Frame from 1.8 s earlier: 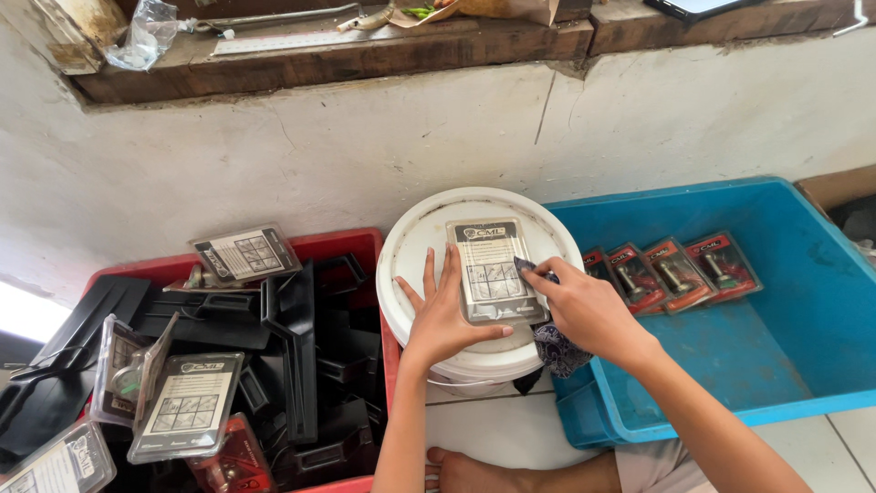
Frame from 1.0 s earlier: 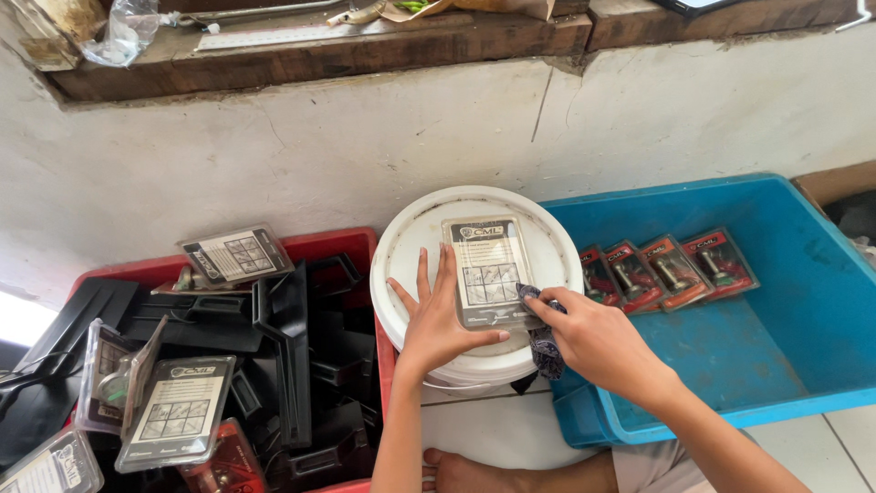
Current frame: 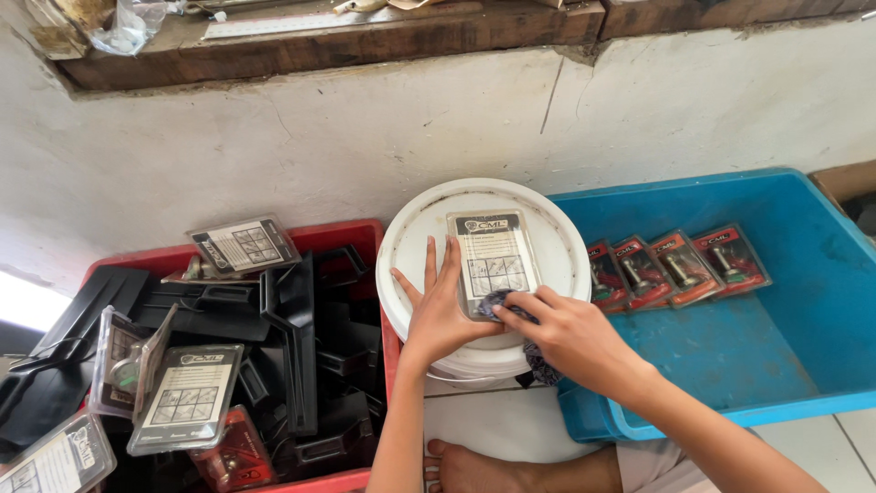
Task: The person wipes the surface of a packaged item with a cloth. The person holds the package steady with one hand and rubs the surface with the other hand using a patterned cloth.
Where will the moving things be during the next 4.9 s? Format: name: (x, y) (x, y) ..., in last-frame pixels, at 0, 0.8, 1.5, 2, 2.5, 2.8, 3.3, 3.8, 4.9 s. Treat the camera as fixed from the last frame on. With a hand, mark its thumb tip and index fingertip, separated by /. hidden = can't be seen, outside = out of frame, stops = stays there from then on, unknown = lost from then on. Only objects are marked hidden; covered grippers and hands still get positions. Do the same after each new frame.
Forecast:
dark blue patterned cloth: (531, 345) (567, 317) (556, 329) (563, 305) (557, 321) (555, 318) (544, 325) (558, 316) (487, 290)
right hand: (540, 318)/(509, 316) (547, 239)/(525, 233) (562, 278)/(534, 269) (530, 229)/(507, 220) (547, 263)/(521, 256) (543, 257)/(513, 247) (549, 285)/(525, 275) (530, 242)/(505, 229) (512, 306)/(484, 305)

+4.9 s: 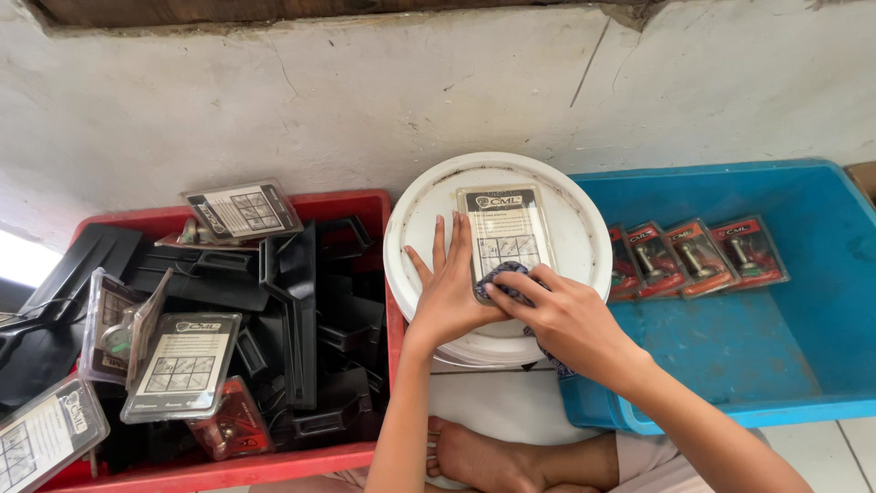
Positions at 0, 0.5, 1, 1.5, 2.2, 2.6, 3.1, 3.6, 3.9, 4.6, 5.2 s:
dark blue patterned cloth: (509, 281) (519, 291) (558, 331) (548, 338) (572, 309) (575, 307) (585, 310) stops
left hand: (518, 311)/(465, 217) (515, 313)/(462, 213) (530, 317)/(459, 216) (529, 314)/(460, 211) (534, 315)/(472, 217) (528, 312)/(471, 219) (530, 305)/(471, 219) (521, 275)/(469, 213) (508, 264)/(473, 221) (497, 253)/(473, 217) (484, 254)/(479, 212)
right hand: (531, 296)/(500, 294) (536, 304)/(500, 298) (521, 252)/(477, 236) (569, 295)/(517, 281) (567, 227)/(549, 210) (556, 224)/(544, 204) (508, 192)/(500, 176) (553, 215)/(549, 187) (567, 272)/(576, 214) (510, 281)/(522, 216) (487, 307)/(510, 229)

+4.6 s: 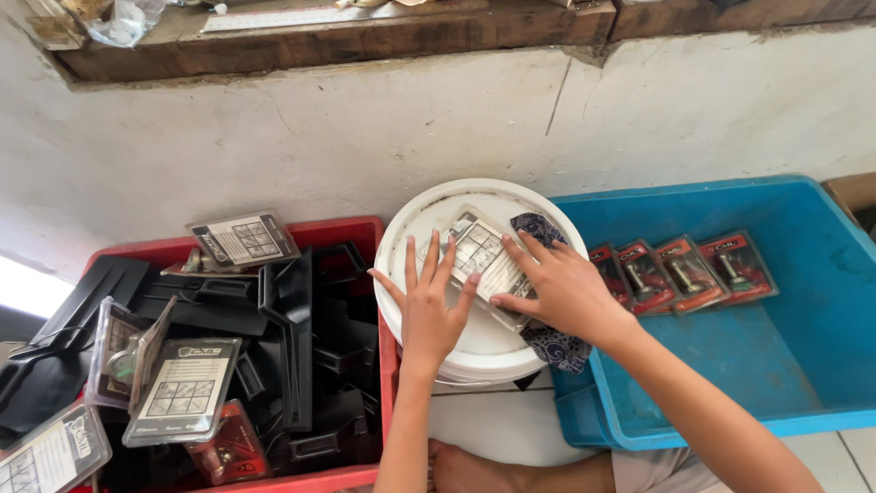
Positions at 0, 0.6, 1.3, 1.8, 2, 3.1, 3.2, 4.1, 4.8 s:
dark blue patterned cloth: (556, 336) (556, 336) (553, 312) (554, 322) (555, 327) (553, 337) stops
left hand: (479, 274)/(457, 240) (469, 275)/(464, 235) (514, 341)/(474, 238) (512, 338)/(483, 242) (511, 339)/(485, 249) (509, 338)/(450, 236) (507, 338)/(450, 236) (508, 336)/(455, 233) (504, 343)/(455, 236)
right hand: (493, 300)/(503, 239) (471, 325)/(491, 250) (540, 254)/(538, 229) (534, 247)/(512, 236) (523, 252)/(501, 241) (541, 270)/(509, 257) (540, 258)/(508, 243) (539, 272)/(510, 264) (538, 267)/(509, 259)

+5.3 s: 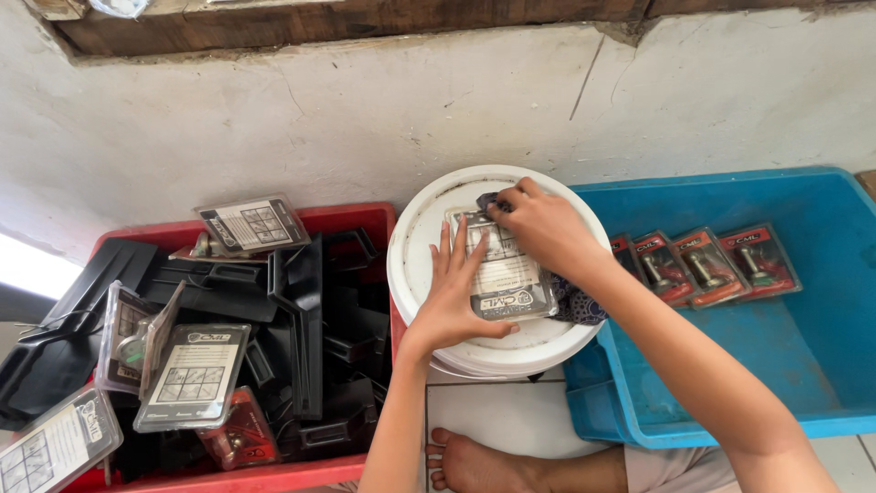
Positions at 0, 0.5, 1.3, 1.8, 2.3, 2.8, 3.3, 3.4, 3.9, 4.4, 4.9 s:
dark blue patterned cloth: (575, 297) (580, 280) (586, 297) (585, 311) (577, 317) (576, 324) (585, 312) (585, 318) (572, 330) (586, 314) (574, 328)
left hand: (518, 335)/(487, 232) (520, 334)/(484, 227) (538, 329)/(482, 228) (538, 339)/(480, 225) (532, 339)/(471, 226) stops
right hand: (525, 220)/(497, 217) (539, 213)/(507, 215) (575, 231)/(541, 219) (565, 244)/(537, 228) (553, 251)/(529, 239) (571, 271)/(542, 256) (552, 233)/(523, 215) (556, 241)/(526, 220) (571, 277)/(534, 260) (551, 233)/(524, 217) (573, 281)/(540, 264)

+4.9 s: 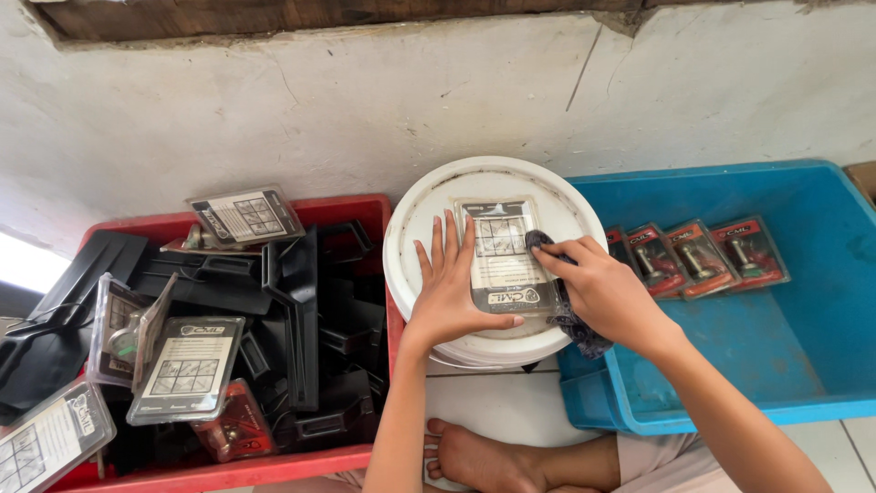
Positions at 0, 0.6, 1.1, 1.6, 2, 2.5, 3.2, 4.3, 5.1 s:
dark blue patterned cloth: (571, 318) (572, 319) (578, 302) (574, 280) (566, 273) (564, 275) (571, 297) (549, 297) (563, 309)
right hand: (570, 271)/(537, 255) (566, 264)/(531, 241) (549, 222)/(521, 207) (524, 213)/(498, 221) (527, 214)/(495, 216) (563, 235)/(533, 222) (562, 245)/(533, 235) (555, 315)/(530, 313) (577, 293)/(550, 289)

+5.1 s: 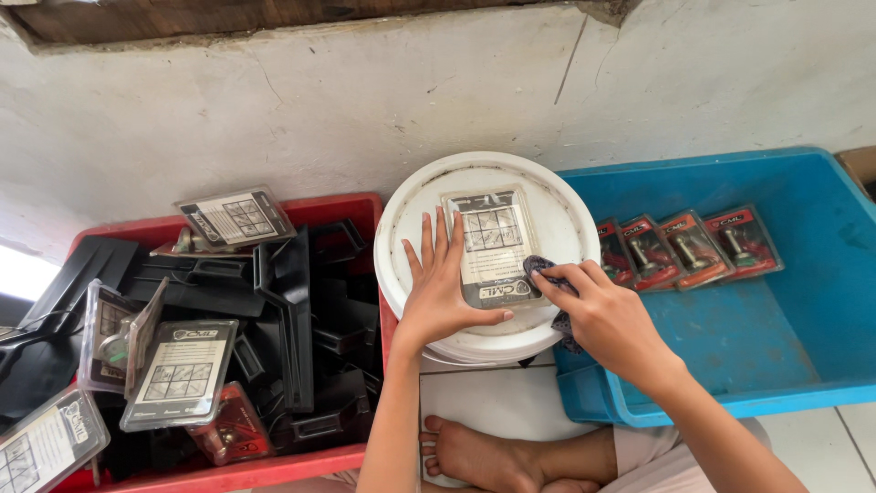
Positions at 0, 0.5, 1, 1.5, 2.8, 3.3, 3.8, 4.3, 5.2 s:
dark blue patterned cloth: (554, 304) (571, 302) (568, 302) (551, 296) (480, 222) (490, 212) (541, 225) (518, 198) (538, 243)
right hand: (568, 288)/(541, 284) (546, 226)/(519, 220) (541, 233)/(519, 222) (547, 252)/(521, 237) (515, 238)/(483, 232) (520, 229)/(494, 216) (509, 209)/(479, 196) (551, 226)/(514, 206) (561, 268)/(532, 252)

